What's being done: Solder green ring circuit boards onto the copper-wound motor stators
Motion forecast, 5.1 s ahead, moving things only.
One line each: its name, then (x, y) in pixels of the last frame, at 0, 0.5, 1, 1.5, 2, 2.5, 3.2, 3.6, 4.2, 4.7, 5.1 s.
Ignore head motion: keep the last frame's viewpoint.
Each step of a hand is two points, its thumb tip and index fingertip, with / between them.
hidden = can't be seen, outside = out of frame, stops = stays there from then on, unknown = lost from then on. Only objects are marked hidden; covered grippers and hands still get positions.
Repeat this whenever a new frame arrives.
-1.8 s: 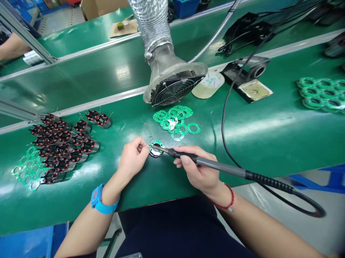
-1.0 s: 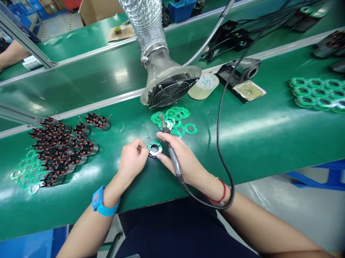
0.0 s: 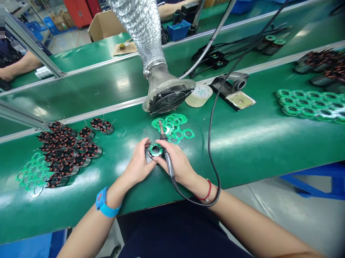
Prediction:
soldering iron: (167, 156) (170, 152) (182, 149) (184, 146) (173, 151) (169, 147) (160, 152) (184, 156) (189, 157) (191, 159) (187, 163)
copper-wound stator with green ring board: (155, 151) (159, 148) (133, 132) (119, 120) stops
copper-wound motor stator: (107, 128) (107, 128) (107, 128) (133, 143) (133, 137) (135, 146) (135, 151) (140, 150) (143, 149) stops
green ring circuit board: hidden hidden hidden hidden hidden (160, 150) (153, 148) (157, 146) stops
left hand: (154, 159)/(151, 140) (153, 158)/(156, 146) (133, 139)/(124, 125) (140, 149)/(136, 141) (137, 150)/(130, 136) (139, 151)/(136, 138) (134, 156)/(140, 143) (143, 156)/(145, 142) (142, 154)/(148, 141) stops
right hand: (155, 157)/(155, 142) (158, 153)/(159, 138) (169, 149)/(172, 135) (177, 142)/(173, 134) (169, 152)/(162, 141) (163, 148)/(158, 138) (160, 153)/(149, 141) (171, 154)/(169, 146) (174, 155)/(171, 152) (176, 156)/(174, 151) (172, 159)/(170, 154)

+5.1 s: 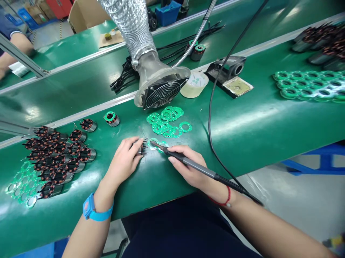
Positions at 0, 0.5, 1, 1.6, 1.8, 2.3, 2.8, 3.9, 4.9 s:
soldering iron: (186, 160) (185, 157) (178, 174) (183, 164) (184, 164) (186, 163) (188, 163) (189, 168) (197, 145)
right hand: (170, 157)/(167, 151) (169, 156)/(168, 152) (167, 165)/(164, 162) (169, 161)/(167, 156) (170, 160)/(168, 156) (170, 159)/(169, 155) (172, 159)/(171, 155) (173, 162)/(171, 160) (184, 140)/(179, 128)

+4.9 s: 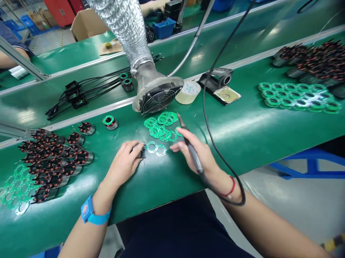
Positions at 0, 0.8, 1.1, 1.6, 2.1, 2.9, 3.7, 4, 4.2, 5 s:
soldering iron: (191, 148) (165, 152) (158, 159) (168, 152) (176, 151) (153, 150) (160, 148) (158, 150) (158, 149) (153, 147)
copper-wound motor stator: (140, 151) (144, 157) (145, 158) (148, 156) (150, 157) (143, 151) (144, 152) (144, 152) (146, 153) (141, 152)
green ring circuit board: (152, 147) (152, 157) (151, 161) (158, 154) (161, 152) (145, 149) (144, 151) (144, 152) (146, 152) (142, 149)
left hand: (140, 156)/(145, 145) (147, 164)/(148, 150) (141, 155)/(146, 149) (145, 157)/(146, 152) (152, 168)/(149, 151) (140, 156)/(140, 146) (146, 156)/(149, 146) (146, 156)/(148, 147) (146, 155)/(147, 145) (132, 159)/(133, 160)
right hand: (179, 144)/(174, 132) (153, 150)/(153, 137) (147, 166)/(146, 145) (156, 162)/(156, 141) (160, 159)/(160, 138) (143, 156)/(139, 143) (153, 152)/(148, 139) (152, 152)/(147, 142) (152, 152)/(147, 144) (142, 156)/(142, 145)

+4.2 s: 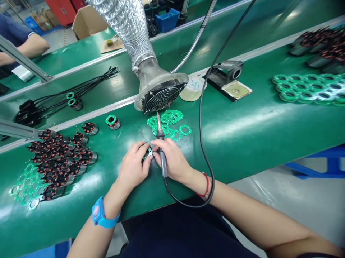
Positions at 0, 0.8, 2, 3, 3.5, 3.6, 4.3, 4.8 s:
soldering iron: (162, 149) (156, 147) (177, 154) (161, 147) (151, 160) (153, 159) (178, 158) (178, 157)
copper-wound motor stator: (149, 153) (144, 152) (144, 152) (145, 149) (143, 157) (143, 155) (144, 153) (145, 152)
green ring circuit board: (149, 152) (144, 149) (144, 151) (145, 147) (142, 155) (143, 154) (144, 152) (145, 151)
left hand: (149, 155)/(150, 145) (135, 159)/(137, 160) (134, 150)/(134, 153) (141, 160)/(140, 160) (139, 153)/(138, 154) (138, 152)/(137, 154) (135, 147)/(135, 151) (135, 147)/(136, 151)
right hand: (156, 152)/(150, 144) (145, 156)/(145, 145) (161, 154)/(156, 148) (150, 153)/(148, 136) (147, 162)/(136, 149) (147, 161)/(137, 150) (160, 156)/(156, 149) (161, 154)/(156, 150)

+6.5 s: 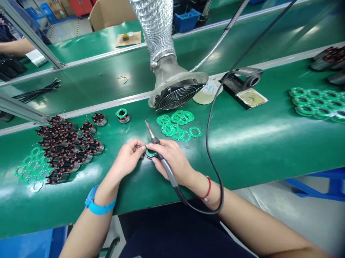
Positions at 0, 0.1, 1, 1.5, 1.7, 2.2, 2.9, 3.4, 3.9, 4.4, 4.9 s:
soldering iron: (162, 158) (163, 158) (191, 159) (190, 164) (188, 166) (167, 153) (163, 153) (166, 149) (186, 150) (209, 137) (215, 139)
copper-wound stator with green ring board: (123, 115) (123, 115) (123, 115) (123, 115) (123, 115) (123, 115) (123, 115) (123, 115) (123, 113) (115, 78) (89, 95)
copper-wound motor stator: (150, 153) (150, 150) (151, 149) (154, 150) (155, 151) (156, 151) (152, 148) (157, 144) (138, 120) (127, 77) (94, 96)
green ring circuit board: (150, 151) (150, 149) (151, 147) (154, 148) (155, 149) (156, 149) (152, 145) (158, 142) (139, 114) (129, 68) (92, 95)
left hand: (146, 147)/(144, 150) (144, 145)/(143, 148) (143, 145)/(143, 149) (144, 144)/(143, 148) (144, 144)/(142, 148) (144, 145)/(144, 144) (151, 154)/(149, 137) (154, 154)/(154, 138) (134, 131)/(125, 114) (125, 96)/(115, 88) (106, 106)/(99, 109)
right hand: (155, 158)/(147, 146) (156, 157)/(148, 145) (171, 154)/(167, 144) (172, 158)/(166, 155) (173, 159)/(168, 155) (155, 154)/(156, 138) (152, 153)/(153, 137) (155, 148)/(156, 135) (173, 147)/(176, 128) (198, 131)/(201, 114) (199, 131)/(202, 117)

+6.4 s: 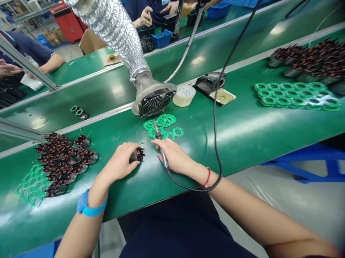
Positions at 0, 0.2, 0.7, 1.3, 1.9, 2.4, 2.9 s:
soldering iron: (161, 148) (161, 148) (172, 153) (185, 154) (188, 155) (175, 156) (168, 147)
copper-wound motor stator: (137, 154) (139, 154) (140, 152) (141, 150) (142, 151) (142, 151) (144, 155)
left hand: (137, 160)/(141, 148) (142, 160)/(144, 146) (143, 158)/(143, 145) (145, 157)/(144, 144) (144, 157)/(145, 145) (145, 157)/(143, 144) (149, 162)/(148, 147)
right hand: (162, 153)/(151, 144) (158, 151)/(150, 145) (163, 150)/(157, 140) (173, 153)/(171, 151) (174, 154)/(172, 148) (167, 153)/(160, 148) (155, 145)/(153, 137)

